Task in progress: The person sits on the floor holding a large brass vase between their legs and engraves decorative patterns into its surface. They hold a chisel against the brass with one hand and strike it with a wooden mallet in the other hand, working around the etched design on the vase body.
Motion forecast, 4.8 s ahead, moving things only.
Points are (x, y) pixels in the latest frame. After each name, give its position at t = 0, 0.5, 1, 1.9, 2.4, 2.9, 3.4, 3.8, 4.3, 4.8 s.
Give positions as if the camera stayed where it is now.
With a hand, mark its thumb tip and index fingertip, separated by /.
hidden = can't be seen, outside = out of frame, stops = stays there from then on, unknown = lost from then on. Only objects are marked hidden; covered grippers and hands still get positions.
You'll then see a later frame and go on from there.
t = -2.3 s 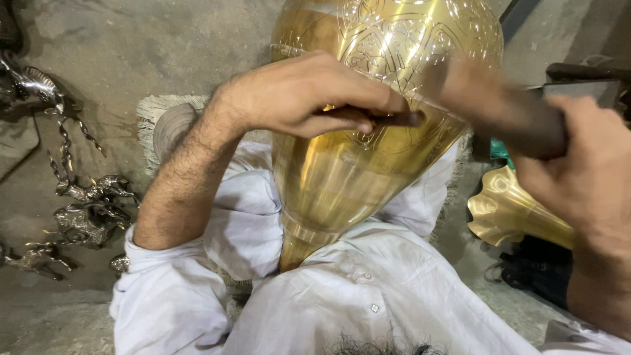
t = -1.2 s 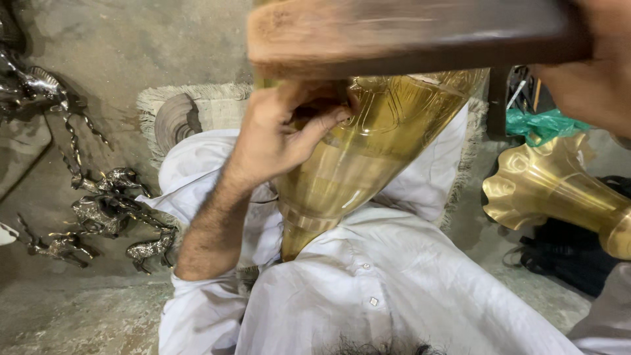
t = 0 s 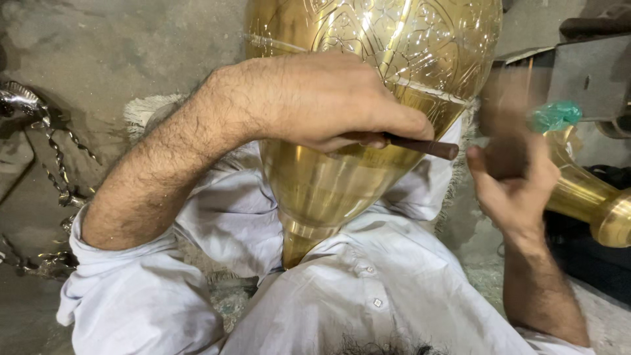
dark metal chisel: (414, 144) (401, 133) (349, 97) (301, 103) (340, 90) (306, 65) (387, 55) (354, 29) hidden hidden
wooden mallet stick: (507, 123) (591, 130) (575, 9) (381, 21) (540, 8) outside (484, 65) (527, 79) (459, 133) (450, 130)
left hand: (374, 152)/(425, 138) (371, 145)/(418, 119) (347, 124)/(344, 86) (326, 120)/(309, 99) (342, 119)/(335, 80) (328, 92)/(313, 53) (371, 95)/(384, 39) (340, 81)/(344, 24) outside outside
right hand: (475, 154)/(503, 139) (530, 137)/(551, 120) (503, 70)/(515, 35) (494, 68)/(509, 18) (491, 69)/(507, 10) (495, 72)/(514, 3) (481, 126)/(517, 88) (478, 130)/(506, 111) (424, 134)/(430, 131) (417, 125)/(423, 124)

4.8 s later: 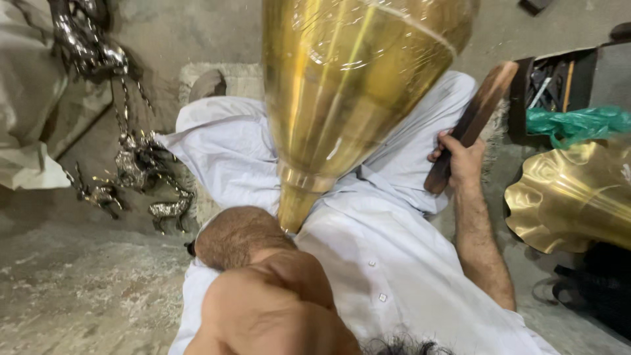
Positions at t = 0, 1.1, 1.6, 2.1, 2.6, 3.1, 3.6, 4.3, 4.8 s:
dark metal chisel: hidden (285, 14) (313, 0) outside outside outside outside (396, 5) (399, 8)
wooden mallet stick: (471, 126) (465, 128) (566, 68) (524, 42) (478, 22) outside outside outside outside
large engraved brass vase: (355, 64) (358, 46) (362, 51) (358, 60) (352, 65) (356, 65) stops
left hand: outside (295, 25)/(290, 0) (321, 19)/outside (356, 20)/outside (361, 31)/outside (361, 32)/outside (368, 35)/outside (378, 37)/outside (378, 41)/outside
right hand: (435, 119)/(443, 120) (432, 118)/(441, 117) (487, 133)/(513, 104) (490, 124)/(514, 90) (498, 82)/(537, 18) (511, 18)/(519, 8) (510, 19)/outside (513, 24)/outside (506, 36)/outside

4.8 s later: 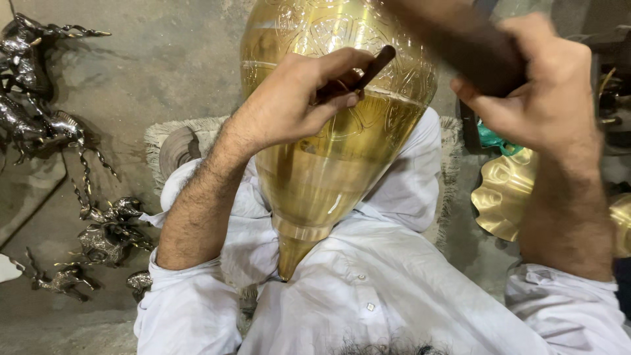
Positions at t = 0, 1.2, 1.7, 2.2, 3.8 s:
dark metal chisel: (371, 71) (377, 73) (355, 66) (340, 63) (305, 83)
wooden mallet stick: (463, 41) (428, 40) (466, 25) (459, 6) hidden
left hand: (355, 98)/(371, 58) (357, 98)/(374, 58) (349, 98)/(354, 56) (340, 94)/(334, 57) (318, 98)/(300, 72)
right hand: (459, 85)/(489, 42) (452, 88)/(485, 45) (453, 72)/(485, 19) (457, 41)/outside unknown

